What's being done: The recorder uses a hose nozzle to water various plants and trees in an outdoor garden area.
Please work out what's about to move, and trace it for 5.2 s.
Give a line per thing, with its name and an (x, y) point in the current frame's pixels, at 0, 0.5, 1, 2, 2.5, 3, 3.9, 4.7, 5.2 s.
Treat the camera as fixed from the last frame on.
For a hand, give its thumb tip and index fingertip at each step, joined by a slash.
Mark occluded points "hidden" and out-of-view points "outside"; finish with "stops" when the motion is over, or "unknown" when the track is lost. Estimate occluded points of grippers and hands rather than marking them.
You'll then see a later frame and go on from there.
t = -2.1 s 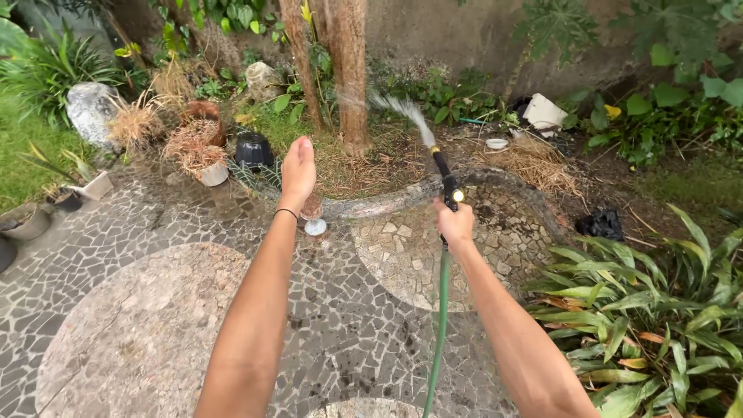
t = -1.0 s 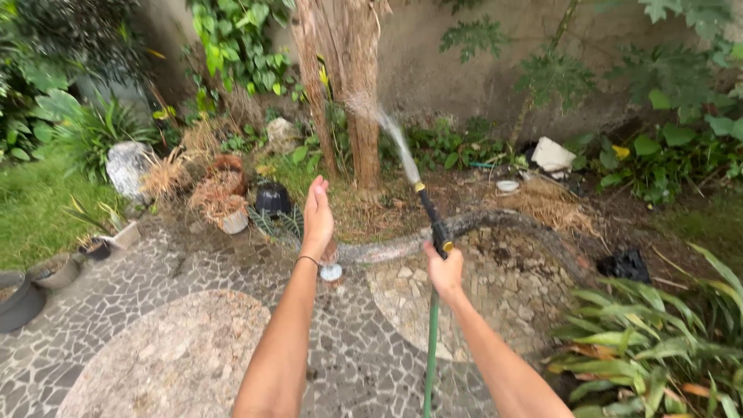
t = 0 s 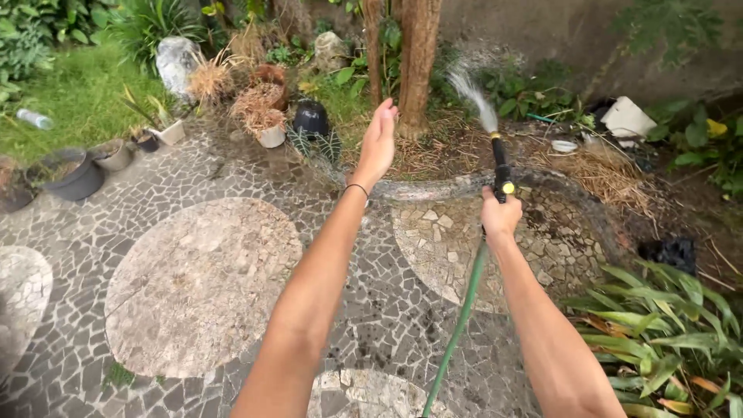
green garden hose with black and yellow spray nozzle: (502, 168) (505, 174) (536, 194) (572, 230) (572, 225) (559, 212) (512, 195) (518, 188) (542, 192)
left hand: (387, 110)/(389, 98) (392, 112)/(397, 100) (452, 118)/(464, 109) (479, 134)/(499, 124) (477, 129)/(499, 120) (462, 126)/(484, 118) (428, 124)/(443, 116) (423, 116)/(437, 109) (421, 113)/(433, 104)
right hand: (486, 187)/(490, 196) (489, 194)/(491, 207) (514, 217)/(515, 235) (541, 245)/(535, 261) (541, 243)/(533, 265) (530, 228)/(523, 244) (488, 213)/(490, 231) (495, 205)/(493, 218) (518, 213)/(514, 215)

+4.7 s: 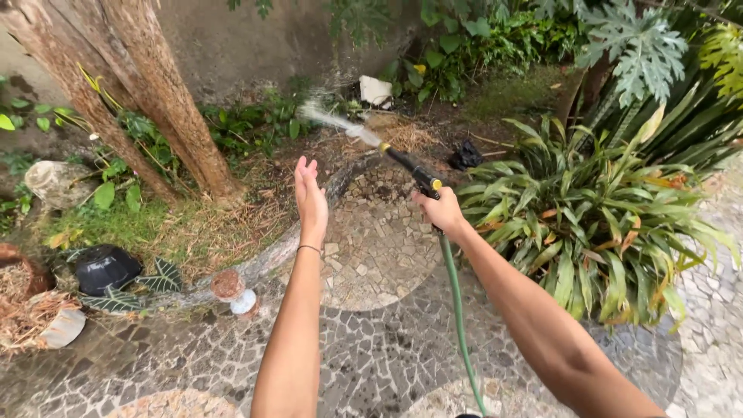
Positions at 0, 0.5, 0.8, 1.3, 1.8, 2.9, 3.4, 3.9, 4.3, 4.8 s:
green garden hose with black and yellow spray nozzle: (417, 171) (431, 162) (430, 164) (440, 162) (440, 164) (425, 167) (424, 168) (426, 161) (420, 160) (452, 143)
left hand: (303, 168)/(302, 156) (302, 167)/(298, 154) (305, 171)/(301, 158) (314, 172)/(310, 158) (317, 173)/(311, 160) (310, 176)/(306, 163) (312, 186)/(304, 169) (309, 181)/(303, 167) (305, 179)/(300, 165) (313, 172)/(306, 158)
right hand: (412, 194)/(417, 204) (429, 187)/(427, 191) (430, 188)/(437, 198) (438, 184)/(443, 193) (436, 187)/(443, 198) (430, 193)/(436, 200) (427, 193)/(433, 197) (428, 186)/(434, 194) (421, 188)/(430, 196) (448, 163)/(455, 180)

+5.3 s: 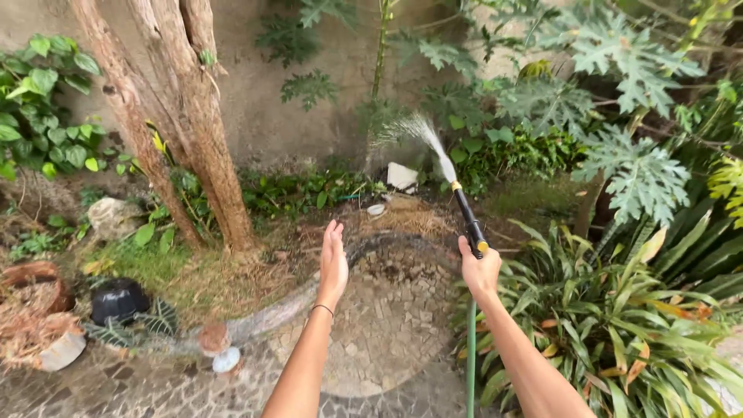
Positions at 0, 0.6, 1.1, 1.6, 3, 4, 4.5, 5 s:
green garden hose with black and yellow spray nozzle: (470, 221) (473, 154) (518, 54) (591, 28) (535, 141) (593, 70) (601, 62) (602, 71)
left hand: (335, 233)/(333, 219) (340, 136)/(336, 120) (383, 35)/(370, 20) (451, 56)/(428, 32) (517, 88)/(513, 101) (475, 52)/(452, 36) (472, 60)/(450, 40) (468, 80)/(450, 52)
right hand: (462, 238)/(467, 254) (463, 175)/(467, 194) (508, 85)/(505, 106) (579, 59)/(581, 82) (541, 163)/(541, 179) (581, 98)/(577, 114) (586, 91)/(580, 116) (588, 99)/(584, 121)

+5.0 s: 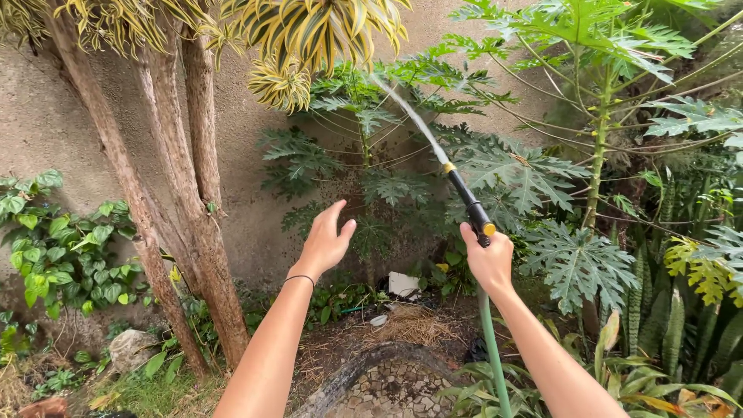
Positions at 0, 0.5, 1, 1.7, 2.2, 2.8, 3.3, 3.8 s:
green garden hose with black and yellow spray nozzle: (470, 202) (494, 201) (484, 204) (504, 208) (492, 232) (509, 216) (543, 193) (541, 199)
left hand: (354, 222)/(343, 201) (366, 246)/(354, 213) (364, 245)/(347, 215) (362, 250)/(344, 221) (362, 252)/(342, 223) (373, 251)/(352, 217) (379, 256)/(360, 212) (375, 264)/(355, 219)
right hand: (464, 226)/(472, 244) (487, 228)/(494, 243) (479, 233)/(490, 252) (495, 238)/(504, 258) (490, 262)/(500, 277) (502, 246)/(512, 259) (528, 226)/(532, 238) (529, 231)/(534, 251)

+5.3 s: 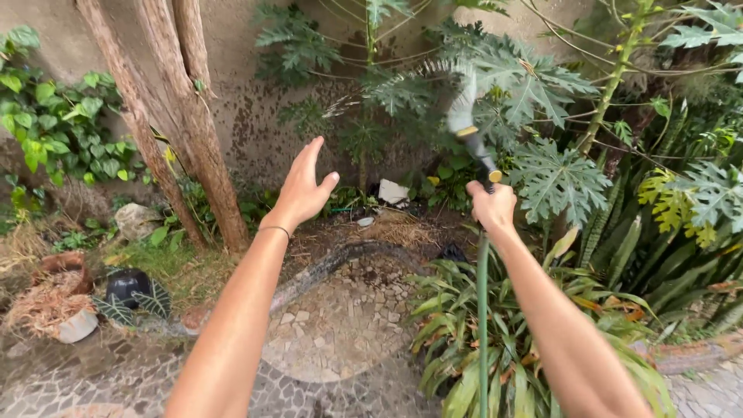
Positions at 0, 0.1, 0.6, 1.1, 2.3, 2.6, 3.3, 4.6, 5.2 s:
green garden hose with black and yellow spray nozzle: (482, 158) (481, 152) (441, 194) (412, 241) (370, 299) (401, 292) (426, 293) (382, 197) (261, 226)
left hand: (337, 176)/(321, 138) (336, 175)/(320, 136) (324, 182)/(303, 144) (283, 216)/(268, 189) (198, 262)/(188, 234) (210, 269)/(198, 236) (237, 262)/(226, 227) (280, 214)/(282, 189) (273, 233)/(281, 246)
right hand: (470, 184)/(474, 199) (471, 179)/(478, 198) (435, 218)/(444, 228) (408, 264)/(416, 279) (359, 323)/(367, 337) (381, 313)/(388, 328) (412, 317)/(423, 324) (370, 225)/(375, 238) (342, 293)/(366, 247)

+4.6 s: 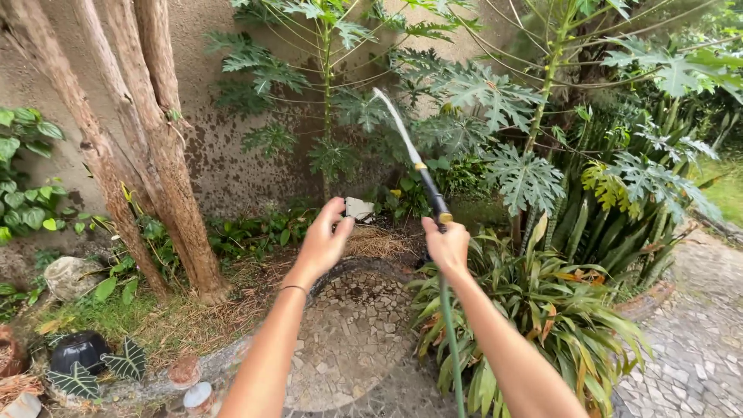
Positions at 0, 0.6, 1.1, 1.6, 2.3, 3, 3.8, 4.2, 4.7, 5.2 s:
green garden hose with black and yellow spray nozzle: (433, 195) (313, 238) (313, 284) (330, 234) (355, 137) (356, 146) (375, 134) (388, 137) (392, 178) (374, 271)
left hand: (351, 220)/(340, 197) (328, 244)/(333, 256) (324, 286)/(329, 301) (346, 242)/(348, 263) (372, 153)/(373, 171) (372, 160)/(373, 177) (391, 147)/(391, 166) (402, 151)/(399, 171) (408, 192)/(408, 208) (393, 282)/(396, 298)
right hand: (427, 221)/(429, 234) (412, 288)/(424, 242) (435, 263)/(436, 242) (426, 268)/(425, 252) (457, 224)/(456, 209) (509, 113)/(511, 92) (535, 83)/(526, 67) (559, 84)/(539, 76) (574, 133)/(542, 127) (542, 214)/(504, 206)

